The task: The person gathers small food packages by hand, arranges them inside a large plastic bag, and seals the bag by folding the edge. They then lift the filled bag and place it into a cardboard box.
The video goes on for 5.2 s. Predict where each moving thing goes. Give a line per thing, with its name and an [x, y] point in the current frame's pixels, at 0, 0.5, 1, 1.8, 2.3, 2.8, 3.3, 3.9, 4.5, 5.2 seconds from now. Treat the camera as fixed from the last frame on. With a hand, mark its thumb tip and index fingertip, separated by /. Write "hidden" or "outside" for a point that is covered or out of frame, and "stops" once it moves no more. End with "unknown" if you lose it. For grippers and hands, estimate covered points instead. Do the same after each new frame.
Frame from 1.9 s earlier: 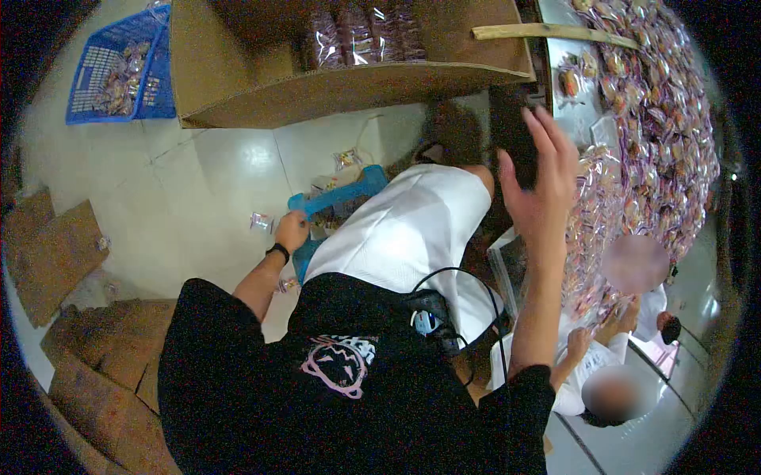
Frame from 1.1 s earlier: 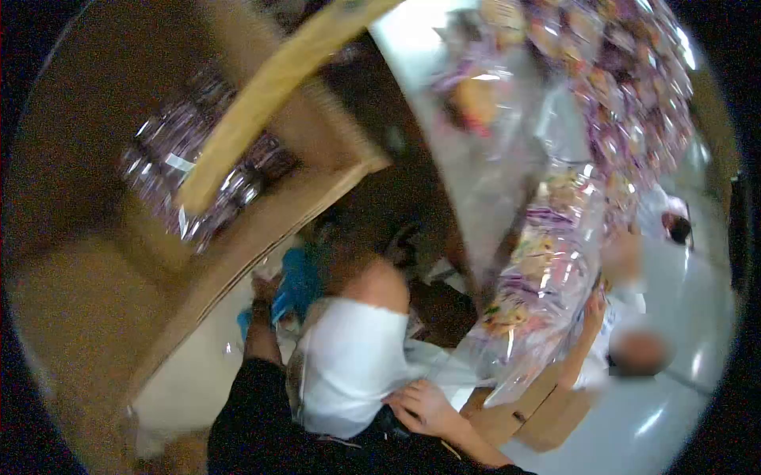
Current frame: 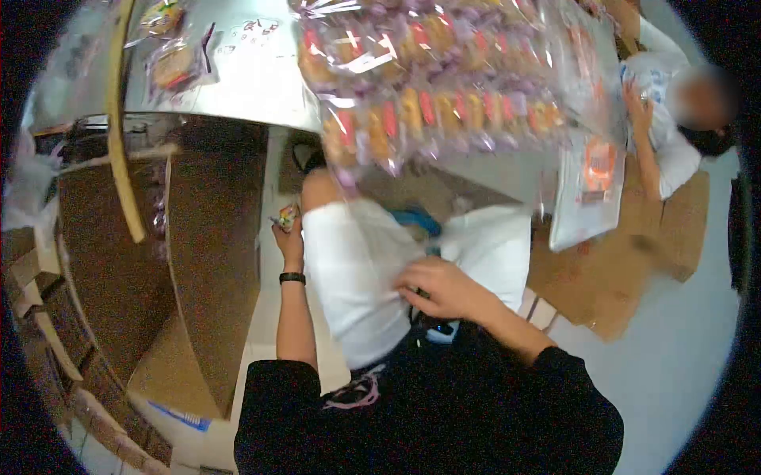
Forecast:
small wrapped pastry: [287, 217] [330, 296] [549, 352] [566, 321] [555, 307] [549, 224] [557, 212] [544, 184] [545, 184] [548, 167]
large clear plastic bag of pastries: [434, 89] [434, 89] [434, 89] [434, 89] [447, 65] [444, 60] [441, 52] [438, 47] stops
left hand: [299, 217]/[285, 215] [369, 280]/[325, 280] [498, 310]/[491, 283] [480, 241]/[477, 209] [475, 204]/[488, 165] [493, 156]/[521, 126] [489, 157]/[514, 110] [488, 128]/[492, 102] [481, 123]/[504, 91] [478, 124]/[493, 92]
right hand: [405, 294]/[399, 287] [483, 324]/[485, 301] [501, 327]/[501, 293] [524, 275]/[524, 227] [504, 250]/[507, 213] [513, 191]/[529, 160] [513, 194]/[555, 172] [505, 153]/[521, 133] [513, 148]/[518, 132] [502, 146]/[520, 118]

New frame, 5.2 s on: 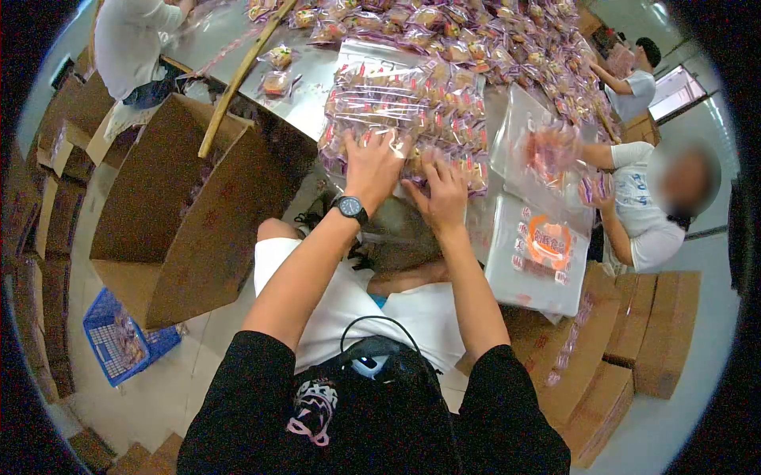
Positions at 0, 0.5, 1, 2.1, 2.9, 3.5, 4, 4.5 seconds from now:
large clear plastic bag of pastries: [404, 131] [407, 131] [406, 128] [410, 130] [421, 131] [414, 135] [417, 127] [421, 130]
left hand: [393, 157]/[404, 136] [393, 160]/[405, 137] [390, 159]/[403, 145] [409, 174]/[423, 145] [412, 176]/[414, 145] [426, 206]/[432, 186] [426, 177]/[428, 170] [423, 187]/[419, 179]
right hand: [414, 178]/[423, 155] [417, 174]/[426, 153] [413, 173]/[416, 147] [426, 180]/[436, 147] [436, 205]/[439, 182] [428, 236]/[439, 209] [427, 236]/[437, 207] [423, 230]/[424, 216]

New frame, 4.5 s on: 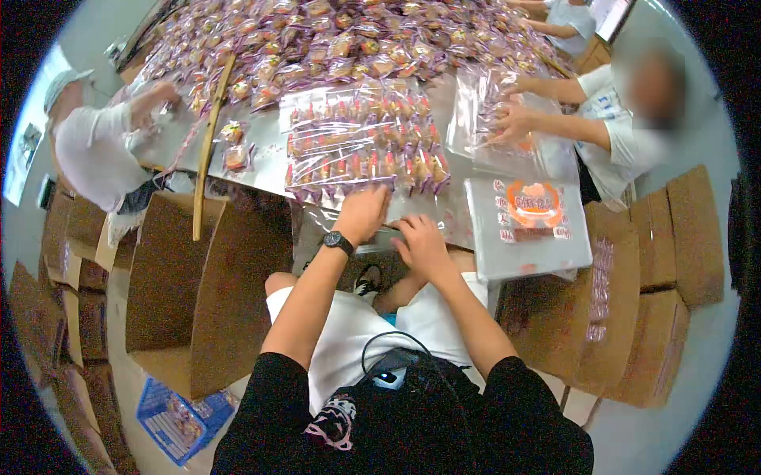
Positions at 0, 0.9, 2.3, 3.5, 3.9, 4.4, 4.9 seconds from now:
left hand: [387, 201]/[382, 195] [428, 200]/[418, 194] [378, 202]/[366, 206] [400, 212]/[374, 216] [430, 223]/[425, 215] [442, 186]/[433, 181] [431, 204]/[429, 191]
right hand: [400, 239]/[396, 227] [410, 235]/[405, 226] [424, 255]/[426, 239] [454, 236]/[451, 230] [454, 235]/[453, 231] [458, 243]/[451, 234] [463, 240]/[460, 233]

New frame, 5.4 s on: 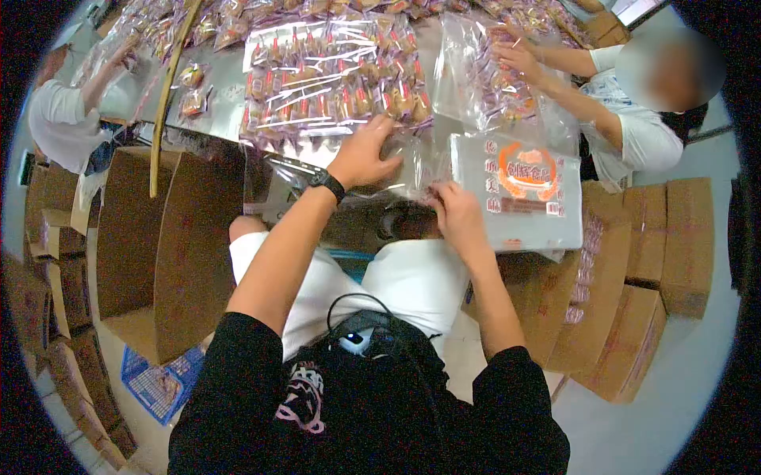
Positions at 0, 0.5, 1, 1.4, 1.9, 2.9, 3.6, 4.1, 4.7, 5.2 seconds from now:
large clear plastic bag of pastries: [337, 102] [334, 110] [333, 106] [335, 106] [335, 107] [324, 110] [326, 111] [324, 109] [330, 105] [329, 118]
thin adhesive backing strip: hidden hidden [391, 198] [392, 203] [337, 248] [325, 225] [233, 278] hidden hidden hidden
left hand: [397, 159]/[395, 129] [381, 123]/[376, 137] [415, 179]/[383, 134] [415, 177]/[383, 135] [408, 178]/[392, 153] [317, 252]/[332, 260] [224, 299]/[227, 304] [242, 328]/[245, 334] [246, 206]/[245, 182] [270, 226]/[272, 219]
right hand: [434, 202]/[433, 195] [437, 198]/[435, 191] [434, 199]/[436, 195] [436, 216]/[436, 209] [349, 314]/[351, 307] [366, 282]/[354, 278] [372, 210]/[375, 183] [376, 219]/[374, 187] [440, 201]/[428, 186] [436, 216]/[434, 209]

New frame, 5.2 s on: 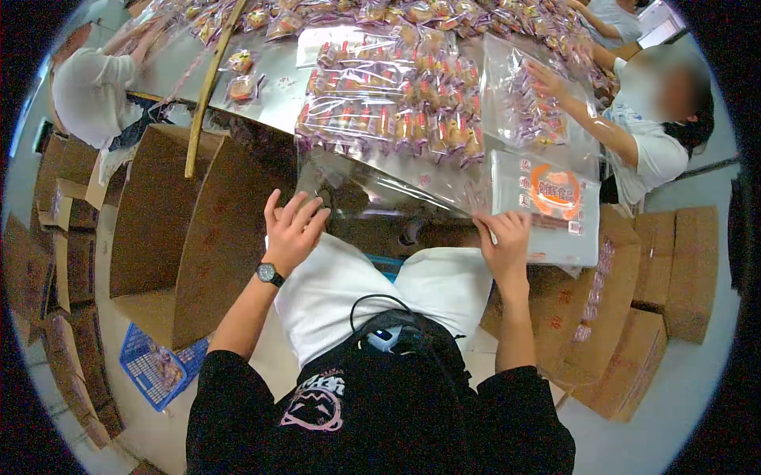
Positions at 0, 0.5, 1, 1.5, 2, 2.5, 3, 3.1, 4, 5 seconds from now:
large clear plastic bag of pastries: [390, 121] [406, 143] [414, 148] [416, 147] [419, 142] [413, 134] [409, 143] stops
left hand: [319, 218]/[323, 211] [300, 245]/[307, 237] [297, 198]/[295, 192] [311, 170]/[304, 165] [334, 139]/[341, 118] [334, 107]/[329, 106] [328, 135]/[316, 138] [326, 133]/[313, 139] [326, 137]/[317, 142] [324, 139]/[305, 141]
right hand: [480, 223]/[479, 216] [495, 262]/[491, 249] [516, 234]/[519, 226] [508, 211]/[515, 202] [497, 186]/[505, 183] [494, 167]/[498, 163] [501, 162]/[507, 174] [502, 157]/[507, 169] [487, 168]/[500, 172] [479, 171]/[501, 155]

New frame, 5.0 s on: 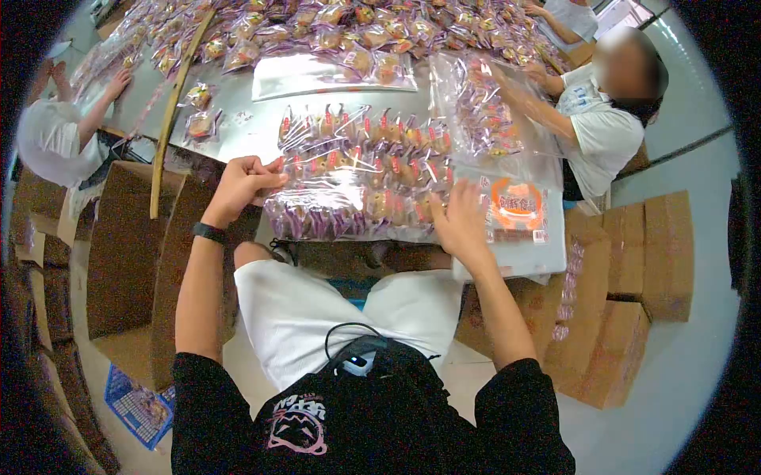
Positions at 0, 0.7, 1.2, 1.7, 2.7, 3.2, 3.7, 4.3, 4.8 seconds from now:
left hand: [281, 177]/[262, 179] [280, 178]/[266, 181] [259, 183]/[265, 189] [265, 179]/[274, 182] [272, 186]/[279, 182] [267, 192]/[274, 187] [265, 201]/[271, 192] [267, 204]/[271, 195] [256, 190]/[270, 187]
right hand: [437, 195]/[458, 176] [353, 201]/[361, 157] stops

